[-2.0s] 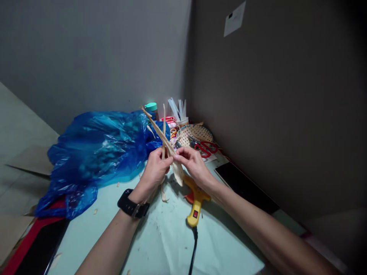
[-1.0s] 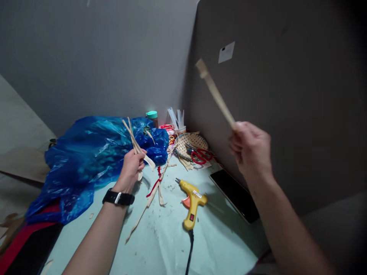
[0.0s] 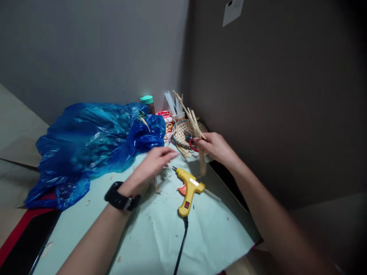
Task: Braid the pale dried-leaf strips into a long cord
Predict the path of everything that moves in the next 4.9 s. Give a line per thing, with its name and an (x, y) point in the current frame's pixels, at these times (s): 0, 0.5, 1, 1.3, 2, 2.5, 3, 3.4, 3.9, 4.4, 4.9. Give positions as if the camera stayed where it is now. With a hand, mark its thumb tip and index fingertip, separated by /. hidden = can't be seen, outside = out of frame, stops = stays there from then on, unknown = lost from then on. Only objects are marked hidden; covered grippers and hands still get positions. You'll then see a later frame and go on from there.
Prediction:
dried-leaf braid with red tie: (157, 183) (155, 172) (156, 168) (158, 167) (157, 173) (157, 173) (160, 172) (158, 169) (161, 167) stops
long pale dried-leaf strip: (200, 149) (177, 136) (166, 160) (167, 163) (159, 167) (183, 162) (176, 157) (163, 162) (167, 158) (167, 160) (166, 161)
bunch of pale dried-leaf strips: (194, 126) (207, 150) stops
left hand: (179, 156)/(177, 159) (161, 172)/(159, 171) (163, 164)/(161, 165) (158, 159)/(159, 156) (143, 149)/(143, 151) (133, 169)/(127, 175) (162, 174)/(157, 176) (164, 169)/(161, 170) (160, 167)/(159, 170) (162, 165)/(159, 170) (163, 169)/(160, 170)
right hand: (193, 140)/(195, 146) (183, 146)/(178, 148) (168, 164)/(168, 177) (168, 166)/(170, 177) (164, 173)/(162, 186) (178, 158)/(174, 155) (170, 162)/(171, 164) (161, 171)/(163, 171) (162, 166)/(168, 173) (160, 168)/(167, 175) (165, 169)/(169, 176)

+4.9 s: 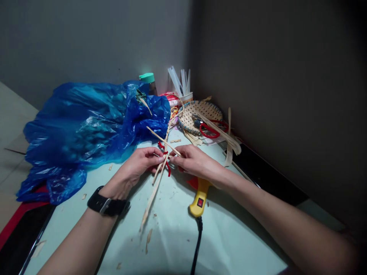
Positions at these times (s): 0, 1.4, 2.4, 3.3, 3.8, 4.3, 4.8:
long pale dried-leaf strip: (173, 149) (171, 137) (170, 198) (155, 212) (153, 217) (166, 215) (135, 206)
left hand: (169, 159)/(165, 160) (168, 159)/(162, 159) (165, 151)/(157, 159) (169, 156)/(165, 160) (169, 154)/(164, 159) (168, 154)/(165, 160) (169, 154)/(164, 154)
right hand: (171, 159)/(176, 167) (175, 143)/(173, 159) (167, 189)/(172, 208) (167, 157)/(168, 157) (168, 155)/(167, 154) (170, 152)/(171, 160) (162, 158)/(167, 164)

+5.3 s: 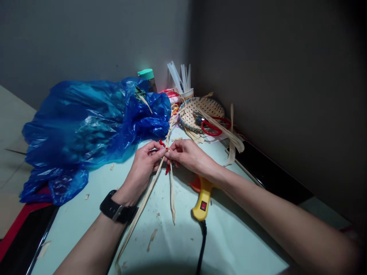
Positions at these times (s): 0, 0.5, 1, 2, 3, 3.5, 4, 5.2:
yellow hot glue gun: (205, 193) (205, 193) (205, 193) (205, 193) (205, 193) (205, 193) (205, 193) (195, 164)
dried-leaf braid with red tie: (167, 152) (165, 153) (163, 157) (162, 156) (160, 156) (155, 159) (162, 156) (164, 156)
long pale dried-leaf strip: (142, 206) (135, 212) (133, 254) (143, 222) (148, 222) (143, 230) (142, 227) (147, 218)
left hand: (169, 149)/(164, 153) (167, 155)/(165, 164) (163, 160)/(166, 169) (164, 158)/(164, 169) (165, 159)/(160, 168) (161, 162)/(153, 165) (165, 161)/(161, 166) (167, 158)/(167, 163)
right hand: (165, 154)/(168, 160) (169, 152)/(170, 156) (168, 157)/(169, 161) (165, 158)/(164, 164) (164, 153)/(162, 149) (161, 153)/(154, 160) (169, 150)/(164, 154) (190, 167)/(191, 172)

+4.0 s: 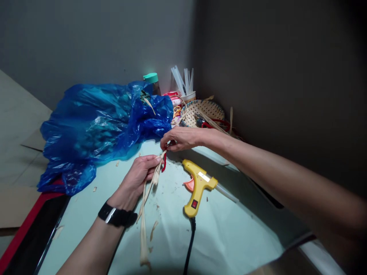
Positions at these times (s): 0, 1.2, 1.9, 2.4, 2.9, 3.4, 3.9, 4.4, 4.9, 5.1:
yellow hot glue gun: (198, 183) (194, 162) (206, 159) stops
long pale dried-leaf strip: (143, 218) (148, 209) (150, 202) (148, 207) (147, 208) (148, 203) (147, 204) (148, 205) (142, 222) (144, 223)
left hand: (166, 160)/(162, 164) (168, 157)/(167, 161) (164, 155)/(164, 158) (165, 157)/(163, 160) (166, 155)/(161, 163) (163, 156)/(163, 157) (164, 157)/(164, 154) (168, 160)/(169, 160) (167, 164)/(164, 168) (168, 162)/(166, 169)
right hand: (170, 149)/(165, 153) (189, 165)/(190, 170) (169, 157)/(167, 159) (168, 158)/(168, 165) (168, 159)/(169, 165) (168, 159)/(167, 165) (170, 160)/(169, 155) (171, 157)/(170, 159) (168, 160)/(171, 169) (168, 160)/(169, 165)

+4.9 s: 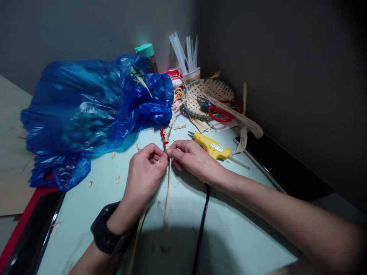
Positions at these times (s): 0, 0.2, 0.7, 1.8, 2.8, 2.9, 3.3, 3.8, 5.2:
dried-leaf braid with red tie: (167, 147) (166, 148) (166, 147) (164, 151) (163, 154) (163, 154) (164, 152) (162, 150) (165, 155)
long pale dried-leaf strip: (140, 224) (143, 224) (156, 249) (211, 224) (208, 224) (204, 227) (208, 225) (223, 210) (233, 222)
left hand: (168, 156)/(165, 162) (168, 155)/(166, 162) (168, 159)/(170, 165) (171, 156)/(167, 159) (168, 155)/(164, 162) (167, 155)/(164, 162) (169, 156)/(168, 159) (170, 160)/(167, 161) (184, 188)/(191, 189)
right hand: (169, 151)/(172, 161) (169, 152)/(170, 157) (170, 154)/(170, 161) (170, 156)/(168, 161) (173, 160)/(167, 151) (178, 162)/(170, 153) (171, 162)/(174, 169) (161, 155)/(170, 159) (170, 160)/(167, 171)

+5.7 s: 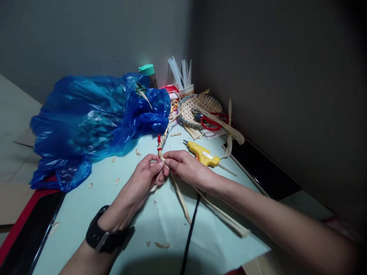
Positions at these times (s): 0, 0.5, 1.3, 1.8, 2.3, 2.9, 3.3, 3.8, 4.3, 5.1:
long pale dried-leaf strip: (217, 210) (190, 211) (150, 213) (154, 221) (162, 225) (159, 216) (137, 220) (136, 219) (139, 217) (137, 221)
bunch of pale dried-leaf strips: (227, 127) (227, 127) (227, 127) (227, 127) (227, 127) (227, 127) (227, 127) (227, 127) (227, 127) (191, 127)
left hand: (169, 162)/(164, 163) (168, 166)/(165, 174) (161, 167)/(161, 167) (165, 167)/(157, 161) (161, 174)/(162, 184) (162, 164)/(163, 169) (164, 164)/(163, 166) (165, 165)/(165, 165) (164, 164)/(161, 168) (164, 166)/(161, 169)
right hand: (166, 161)/(163, 172) (170, 170)/(175, 175) (163, 157)/(166, 165) (161, 167)/(169, 177) (164, 167)/(166, 180) (161, 170)/(159, 185) (162, 171)/(168, 184) (164, 169)/(166, 174) (161, 169)/(171, 179) (199, 133)/(198, 140)

